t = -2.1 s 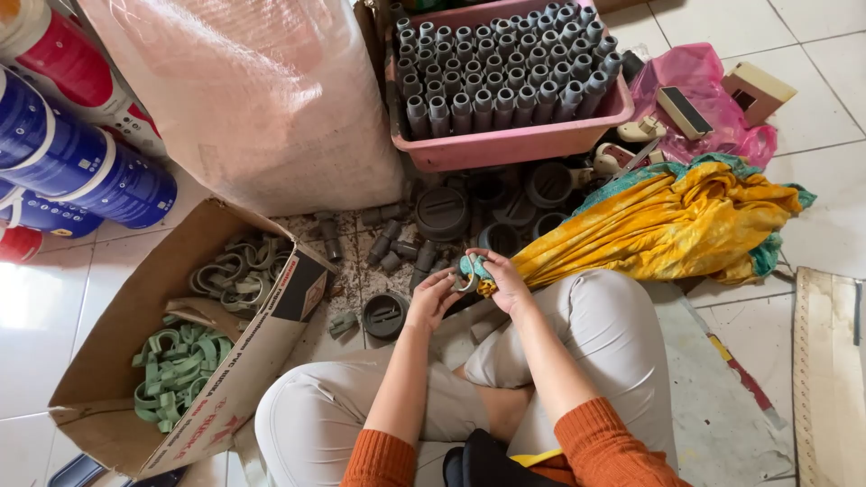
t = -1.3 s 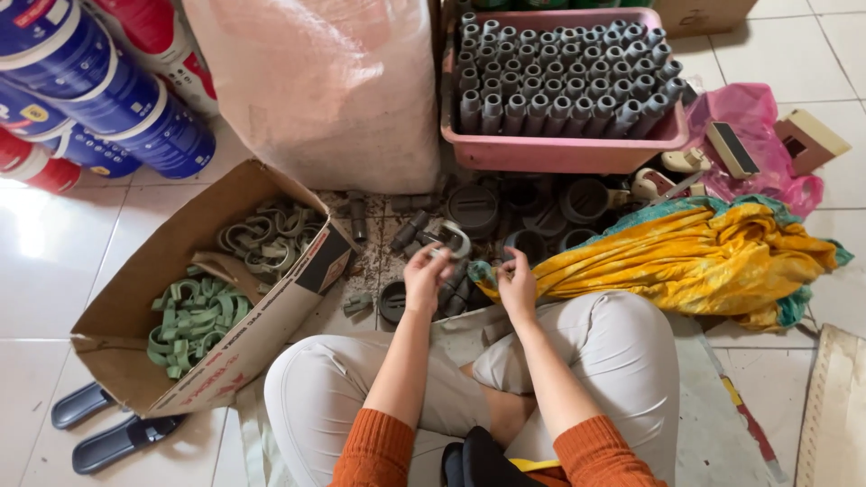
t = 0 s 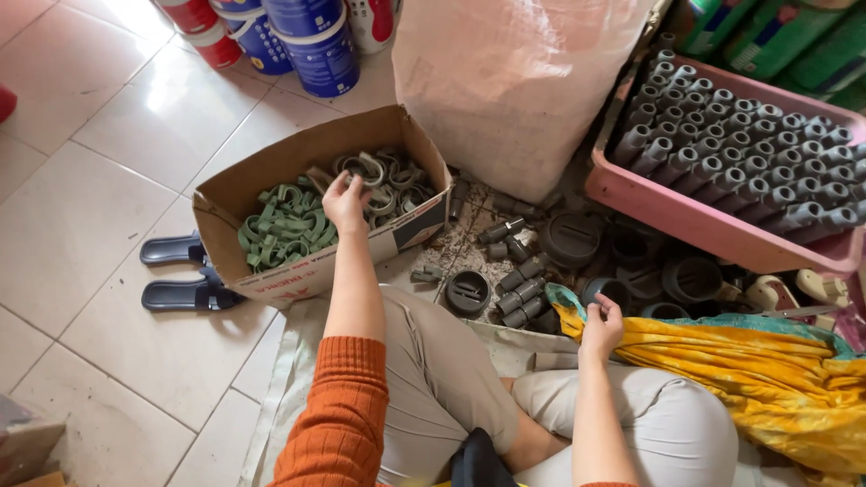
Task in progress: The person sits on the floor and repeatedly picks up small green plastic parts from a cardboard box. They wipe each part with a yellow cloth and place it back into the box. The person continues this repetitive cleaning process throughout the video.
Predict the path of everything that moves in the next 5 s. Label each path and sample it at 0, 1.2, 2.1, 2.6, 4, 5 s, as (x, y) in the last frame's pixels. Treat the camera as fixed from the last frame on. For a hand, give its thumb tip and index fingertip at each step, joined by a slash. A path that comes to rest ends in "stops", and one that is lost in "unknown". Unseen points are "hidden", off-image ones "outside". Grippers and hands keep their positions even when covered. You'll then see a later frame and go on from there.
yellow and teal cloth: (744, 376) (764, 383) (764, 377) (756, 372) (786, 384) (798, 375)
grey-green plastic pipe clip: (426, 275) hidden hidden hidden (568, 304) (576, 304)
left hand: (358, 175)/(345, 173) (439, 267)/(438, 267) (432, 250)/(428, 234) (417, 276)/(412, 284) (579, 315)/(574, 306) (582, 321)/(576, 310)
right hand: (593, 304)/(598, 295) (577, 299)/(595, 300) (579, 291)/(591, 296) (571, 293)/(586, 296) (581, 288)/(591, 282) (594, 282)/(592, 283)

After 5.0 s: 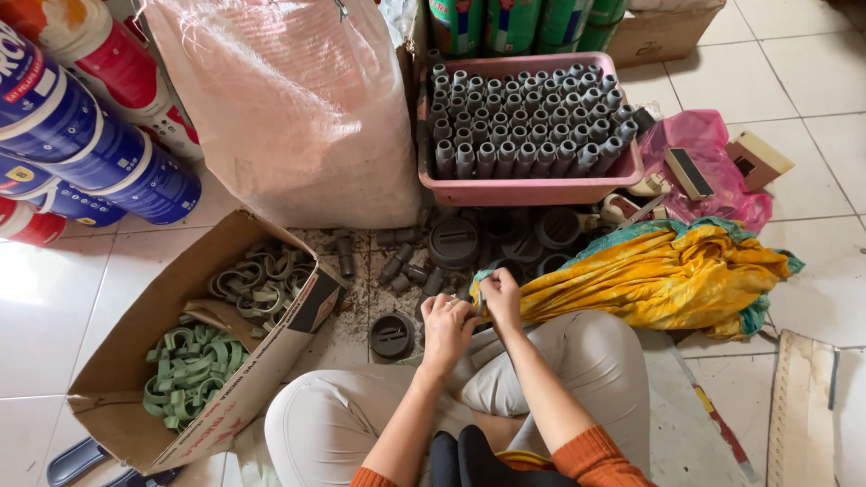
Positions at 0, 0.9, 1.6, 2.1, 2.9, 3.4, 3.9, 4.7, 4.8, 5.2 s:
grey-green plastic pipe clip: (472, 310) (467, 289) (458, 297) (466, 303) (457, 287) (469, 299) (477, 319) (473, 317) (480, 313) (476, 308)
left hand: (482, 323)/(473, 317) (471, 302)/(465, 300) (457, 295)/(453, 290) (457, 298)/(455, 296) (461, 302)/(451, 295) (480, 324)/(478, 305) (489, 334)/(482, 316) (484, 328)/(474, 322) (483, 327)/(474, 321) (478, 321)/(473, 314)
right hand: (484, 278)/(483, 279) (495, 274)/(499, 273) (467, 298)/(464, 289) (473, 290)/(469, 284) (484, 280)/(478, 277) (486, 278)/(474, 286) (471, 282)/(467, 288) (480, 287)/(469, 284) (488, 284)/(478, 276) (479, 287)/(479, 284)

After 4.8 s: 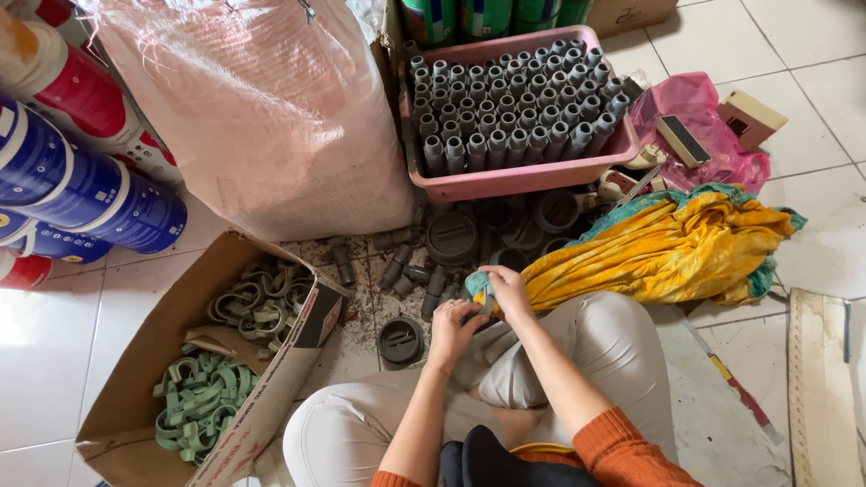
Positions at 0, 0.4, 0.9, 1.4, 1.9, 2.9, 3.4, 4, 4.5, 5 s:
grey-green plastic pipe clip: (486, 304) (481, 300) (477, 295) (458, 287) (464, 291) (446, 286) (441, 281) (357, 272) (226, 270) hidden
left hand: (491, 319)/(481, 314) (484, 314)/(479, 307) (482, 313)/(469, 305) (456, 294)/(437, 291) (466, 295)/(459, 298) (433, 292)/(432, 283) (422, 300)/(414, 281) (360, 282)/(354, 276) (231, 267)/(210, 278) (339, 226)/(337, 214)
right hand: (490, 274)/(479, 267) (481, 278)/(482, 275) (496, 269)/(493, 270) (459, 314)/(456, 304) (462, 305)/(473, 312) (456, 307)/(455, 295) (454, 298)/(452, 297) (458, 300)/(459, 296) (453, 308)/(451, 305) (451, 303)/(451, 306)

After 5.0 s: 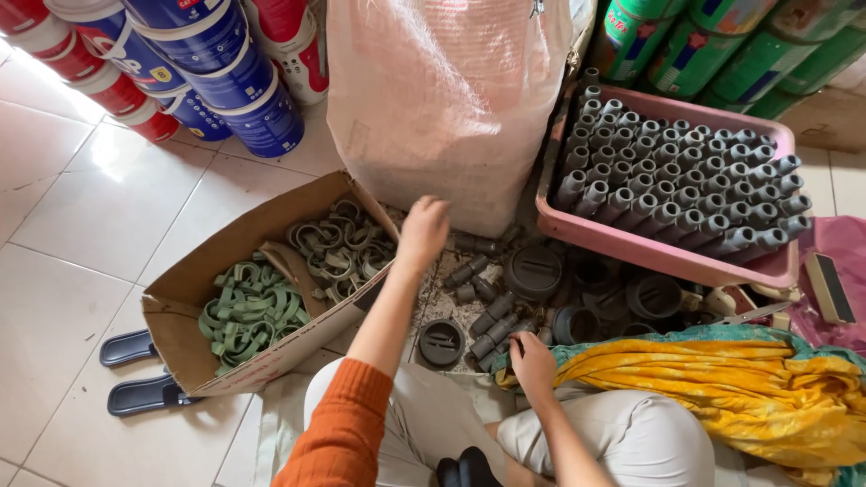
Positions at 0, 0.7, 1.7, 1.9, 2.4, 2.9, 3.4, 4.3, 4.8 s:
yellow and teal cloth: (717, 381) (729, 386) (748, 385) stops
grey-green plastic pipe clip: hidden (435, 226) (522, 333) (531, 333) (535, 331) (550, 353) (545, 347) (524, 317) (534, 331)
left hand: (445, 217)/(450, 206) (433, 232)/(437, 224) (525, 328)/(523, 327) (539, 333)/(535, 331) (534, 334)/(529, 326) (551, 359)/(550, 343) (532, 340)/(535, 335) (530, 331)/(520, 315) (526, 334)/(532, 320)
right hand: (513, 338)/(511, 340) (516, 371)/(509, 369) (531, 331)/(531, 329) (543, 326)/(541, 327) (542, 327)/(541, 321) (562, 318)/(546, 316) (574, 311)/(560, 318) (600, 319)/(593, 317) (534, 348)/(539, 338)

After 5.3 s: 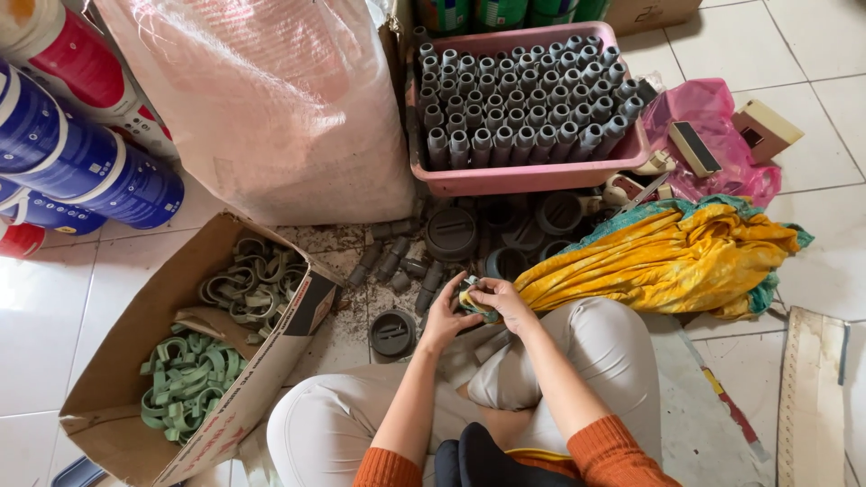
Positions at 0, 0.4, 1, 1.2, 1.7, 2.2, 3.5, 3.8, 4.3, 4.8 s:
yellow and teal cloth: (660, 260) (662, 259) (663, 258) (665, 259) (668, 258) (669, 259) (652, 266) (644, 271) (645, 273) (660, 264)
grey-green plastic pipe clip: (468, 285) (466, 288) (470, 309) (468, 295) (465, 297) (476, 299) (438, 291) (273, 254) (262, 297) hidden
left hand: (486, 320)/(464, 271) (480, 319)/(461, 278) (473, 290)/(469, 302) (483, 313)/(460, 292) (477, 325)/(465, 278) (473, 309)/(471, 289) (441, 302)/(431, 288) (282, 268)/(260, 266) (275, 296)/(272, 297) (280, 299)/(270, 297)
right hand: (463, 294)/(470, 289) (462, 297)/(475, 292) (470, 289)/(469, 281) (492, 268)/(488, 268) (486, 273)/(481, 267) (483, 284)/(481, 276) (486, 281)/(490, 279) (486, 281)/(489, 279) (482, 284)/(487, 281) (476, 290)/(480, 286)

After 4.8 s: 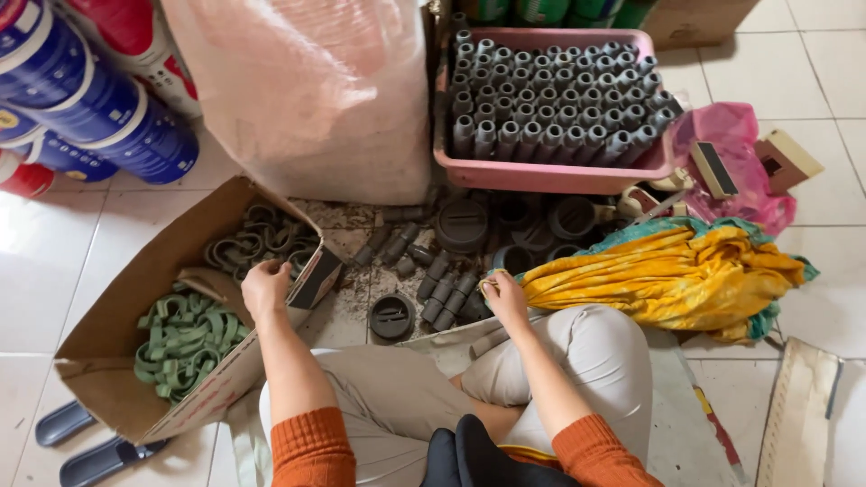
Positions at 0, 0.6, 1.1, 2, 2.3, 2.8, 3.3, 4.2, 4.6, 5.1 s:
large dark grey pipe cap: (463, 225) (463, 225) (463, 222) (380, 270) (379, 268) (366, 275) stops
grey-green plastic pipe clip: hidden hidden hidden hidden hidden hidden (427, 189) (444, 244) (452, 272) (469, 298)
left hand: (288, 268)/(278, 266) (469, 243)/(454, 206) (479, 245)/(461, 190) (403, 289)/(364, 249) (401, 279)/(358, 249) (414, 258)/(385, 233) (439, 203)/(437, 192) (448, 219)/(448, 215) (452, 285)/(444, 283) (474, 296)/(473, 297)
right hand: (482, 284)/(487, 280) (507, 265)/(508, 264) (506, 262)/(506, 261) (506, 265)/(508, 265) (509, 267)/(510, 265) (492, 267)/(489, 265) (477, 291)/(474, 258) (472, 285)/(473, 276) (486, 274)/(482, 263) (489, 279)/(489, 268)

